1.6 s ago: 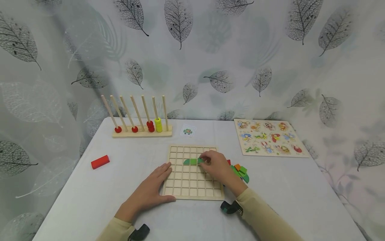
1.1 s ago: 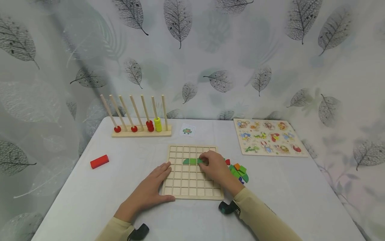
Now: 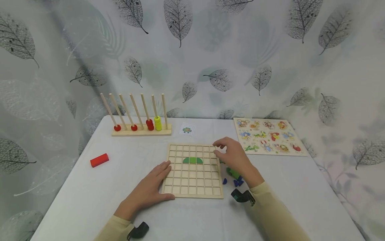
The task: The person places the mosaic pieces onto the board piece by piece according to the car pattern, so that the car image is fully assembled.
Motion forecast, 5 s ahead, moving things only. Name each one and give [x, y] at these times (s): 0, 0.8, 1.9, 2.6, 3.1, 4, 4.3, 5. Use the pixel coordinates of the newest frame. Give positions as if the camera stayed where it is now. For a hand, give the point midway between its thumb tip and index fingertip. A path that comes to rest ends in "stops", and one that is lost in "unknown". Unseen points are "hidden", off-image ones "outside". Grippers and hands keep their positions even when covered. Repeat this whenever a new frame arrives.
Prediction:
right hand: [215, 149] [224, 156] stops

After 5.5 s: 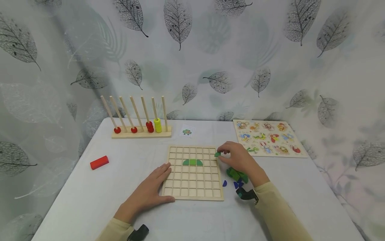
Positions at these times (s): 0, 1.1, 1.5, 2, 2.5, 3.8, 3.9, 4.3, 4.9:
dark green quarter-circle tile: [217, 155] [198, 160] [192, 162] [186, 162] [181, 164] [178, 169] stops
right hand: [220, 156] [200, 162] [194, 163] [187, 164] [183, 165] [180, 169] stops

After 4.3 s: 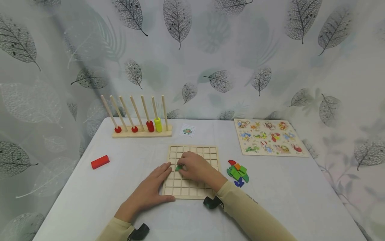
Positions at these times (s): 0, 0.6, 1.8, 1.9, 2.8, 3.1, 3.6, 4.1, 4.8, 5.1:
right hand: [180, 169] [181, 169] [199, 165] [202, 166] [226, 160] [231, 158] [242, 158] [245, 164] [244, 170] [244, 170]

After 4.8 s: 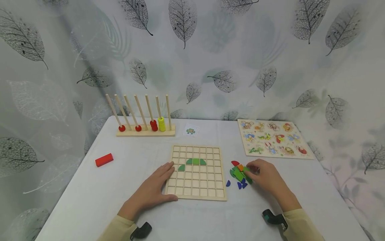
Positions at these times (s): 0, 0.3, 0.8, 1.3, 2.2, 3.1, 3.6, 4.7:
light green square tile: [246, 169] [246, 169] [246, 169] [245, 167] [239, 164] [231, 163] [226, 163] [210, 162]
right hand: [247, 171] [247, 171] [247, 170] [246, 169] [240, 166] [232, 165] [226, 164] [210, 165]

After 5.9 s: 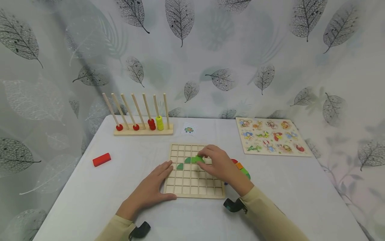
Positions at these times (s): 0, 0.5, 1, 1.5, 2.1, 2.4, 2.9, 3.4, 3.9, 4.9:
light green square tile: [197, 159] [195, 160] [189, 162] [188, 163] [187, 166] stops
right hand: [199, 161] [194, 161] [190, 163] [188, 164] [187, 166] [187, 167] [187, 167] [187, 167] [191, 164] [209, 159]

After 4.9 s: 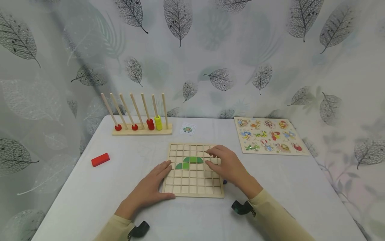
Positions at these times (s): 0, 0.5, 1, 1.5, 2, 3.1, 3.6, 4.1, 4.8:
right hand: [207, 159] [213, 159] [222, 158] [231, 156] [240, 156] [241, 163] stops

